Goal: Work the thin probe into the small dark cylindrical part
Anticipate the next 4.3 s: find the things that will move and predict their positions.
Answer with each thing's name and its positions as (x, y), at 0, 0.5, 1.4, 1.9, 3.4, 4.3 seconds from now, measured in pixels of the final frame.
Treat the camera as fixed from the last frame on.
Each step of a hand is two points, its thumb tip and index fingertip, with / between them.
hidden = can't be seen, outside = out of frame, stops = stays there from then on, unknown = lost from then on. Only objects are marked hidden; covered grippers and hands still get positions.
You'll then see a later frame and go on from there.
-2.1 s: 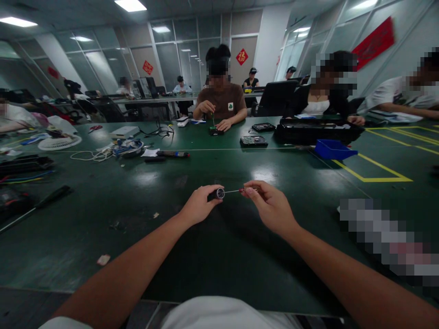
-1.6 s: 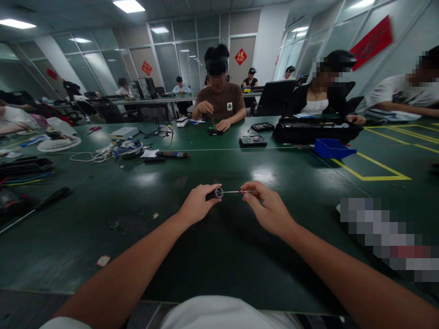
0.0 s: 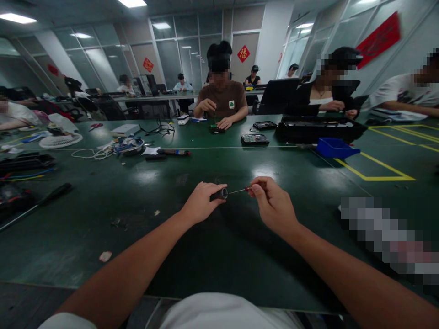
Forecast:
small dark cylindrical part: (220, 194) (221, 193) (219, 193) (220, 193) (218, 194) (227, 205)
left hand: (224, 200)/(228, 186) (225, 201)/(228, 187) (224, 201)/(227, 187) (223, 199)/(228, 186) (222, 199)/(224, 187) (230, 209)/(232, 201)

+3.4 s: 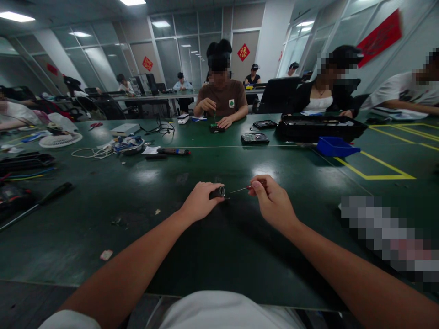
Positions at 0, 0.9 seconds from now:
small dark cylindrical part: (219, 193) (227, 204)
left hand: (222, 198)/(224, 186) (230, 208)/(233, 200)

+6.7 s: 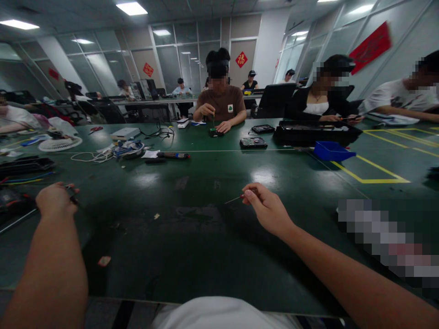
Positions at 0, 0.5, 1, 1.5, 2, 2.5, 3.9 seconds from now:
small dark cylindrical part: hidden (72, 198) (70, 197) (70, 197) (70, 197) (89, 184) (214, 194)

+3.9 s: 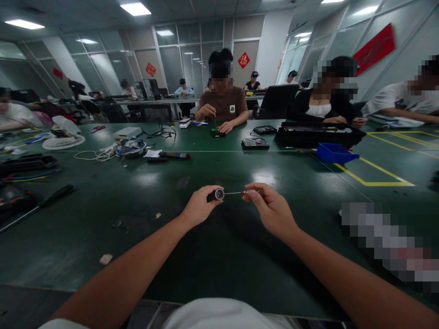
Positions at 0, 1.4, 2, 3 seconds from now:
right hand: (249, 191)/(244, 189) (258, 180)/(254, 187) (253, 186)/(249, 187) (252, 190)/(246, 192)

